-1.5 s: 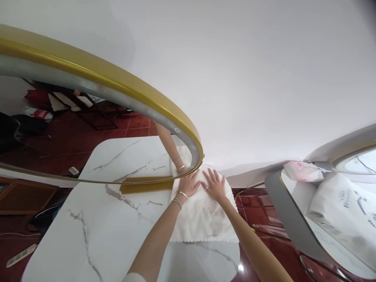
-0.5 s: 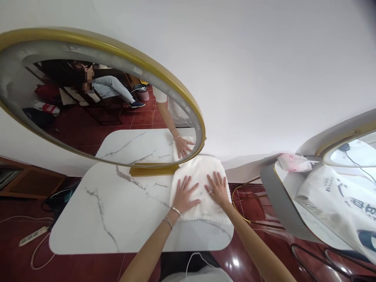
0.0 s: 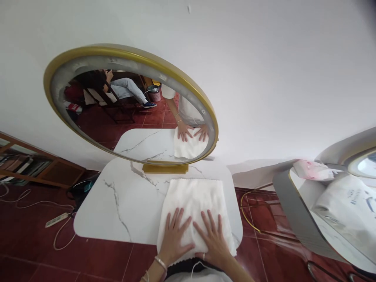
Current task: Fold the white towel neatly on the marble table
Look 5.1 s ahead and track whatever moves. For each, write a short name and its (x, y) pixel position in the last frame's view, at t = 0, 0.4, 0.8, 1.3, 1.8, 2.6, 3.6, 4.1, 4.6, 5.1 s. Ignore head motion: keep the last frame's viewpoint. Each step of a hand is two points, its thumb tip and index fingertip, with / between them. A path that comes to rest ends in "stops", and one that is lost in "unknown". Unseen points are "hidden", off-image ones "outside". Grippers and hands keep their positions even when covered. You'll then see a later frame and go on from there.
white towel: (195, 218) (192, 220) (179, 202) (145, 204) (135, 190) (110, 221) (126, 220) (155, 204) (169, 220) (146, 217)
left hand: (193, 244)/(191, 219) (172, 180)/(175, 179) (177, 184)/(177, 172) (142, 185)/(141, 175) (136, 166)/(139, 163) (98, 229)/(91, 218) (119, 214)/(118, 203) (153, 182)/(152, 172) (171, 199)/(176, 187) (141, 209)/(143, 196)
right hand: (195, 258)/(194, 224) (205, 198)/(209, 194) (181, 182)/(187, 172) (146, 186)/(147, 174) (138, 168)/(141, 161) (93, 247)/(91, 223) (116, 249)/(115, 220) (157, 195)/(154, 182) (170, 216)/(171, 199) (145, 238)/(143, 212)

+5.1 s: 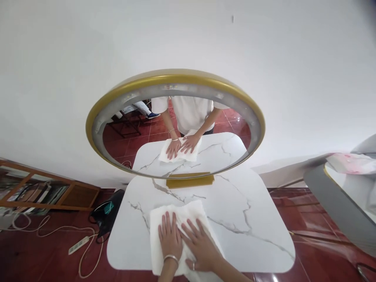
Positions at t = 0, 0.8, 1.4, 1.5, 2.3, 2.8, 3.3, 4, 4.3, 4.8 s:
white towel: (182, 237) (255, 234) (257, 235) (256, 233) (257, 260) (244, 273) (248, 250) (255, 217) (211, 134) (211, 127)
left hand: (174, 228)/(173, 213) (231, 197)/(229, 187) (228, 206)/(232, 202) (227, 203)/(231, 202) (230, 220)/(225, 220) (193, 233)/(200, 234) (195, 232)/(187, 244) (176, 175)/(177, 183) (231, 118)/(243, 87) (236, 100)/(235, 85)
right hand: (187, 263)/(179, 232) (263, 224)/(258, 211) (248, 204)/(239, 197) (245, 204)/(237, 201) (285, 231)/(287, 232) (299, 254)/(303, 257) (333, 256)/(315, 252) (357, 184)/(365, 178) (233, 141)/(268, 120) (248, 124)/(248, 114)

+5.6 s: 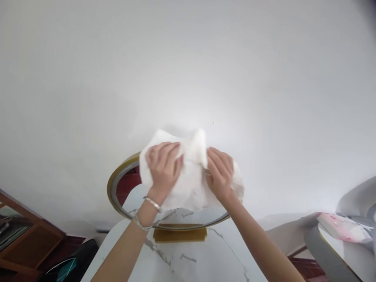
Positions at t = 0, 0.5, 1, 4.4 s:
white towel: (191, 172) (205, 215) (207, 219) (165, 169)
left hand: (181, 155)/(182, 147) (193, 209)/(198, 206) (191, 218)/(194, 215) (128, 168)/(125, 161)
right hand: (211, 165)/(201, 155) (212, 217)/(211, 217) (219, 219)/(211, 224) (162, 163)/(168, 136)

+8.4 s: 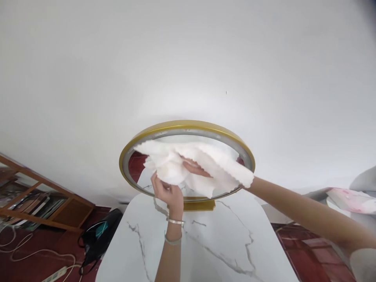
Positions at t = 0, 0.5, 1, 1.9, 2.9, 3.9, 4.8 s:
white towel: (197, 168) (213, 179) (225, 215) (227, 261) (213, 256) (222, 271) (224, 267)
left hand: (169, 176)/(164, 170) (192, 190)/(186, 183) (208, 220)/(209, 211) (213, 245)/(224, 247) (194, 241)/(205, 243) (189, 253)/(180, 254) (170, 233)/(167, 232)

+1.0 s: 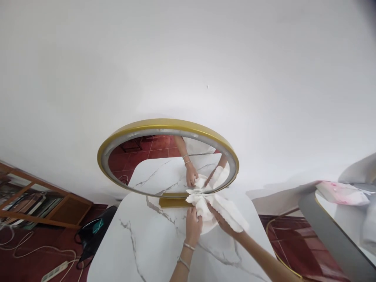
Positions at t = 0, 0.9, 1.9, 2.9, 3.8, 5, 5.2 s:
white towel: (214, 211) (211, 257) (197, 252) (205, 266) (202, 265) (222, 246) (223, 244)
left hand: (199, 216)/(200, 208) (198, 242)/(208, 244) (178, 239)/(189, 241) (174, 250)/(166, 251) (149, 233)/(148, 232) (202, 217)/(202, 206) (206, 213)/(204, 200)
right hand: (210, 227)/(214, 206) (231, 246)/(223, 238) (227, 245)/(222, 240) (249, 253)/(254, 256) (263, 260)/(271, 262) (228, 226)/(226, 213) (225, 217)/(223, 205)

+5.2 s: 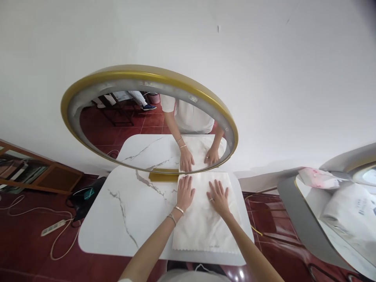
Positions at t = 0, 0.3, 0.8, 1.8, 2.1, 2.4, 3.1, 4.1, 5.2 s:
white towel: (204, 213) (213, 209) (213, 201) (218, 211) (217, 192) (220, 223) (193, 219) (153, 214) (147, 220)
left hand: (193, 188)/(192, 176) (202, 180)/(196, 171) (203, 170)/(199, 168) (214, 188)/(217, 178) (222, 184)/(221, 174) (222, 241)/(223, 219) (190, 232)/(192, 212) (142, 189)/(141, 179) (139, 256)/(148, 235)
right hand: (209, 192)/(209, 182) (217, 191)/(216, 180) (208, 176)/(208, 169) (227, 207)/(229, 194) (223, 185)/(225, 174) (231, 224)/(235, 210) (201, 218)/(207, 205) (155, 190)/(159, 179) (150, 203)/(154, 190)

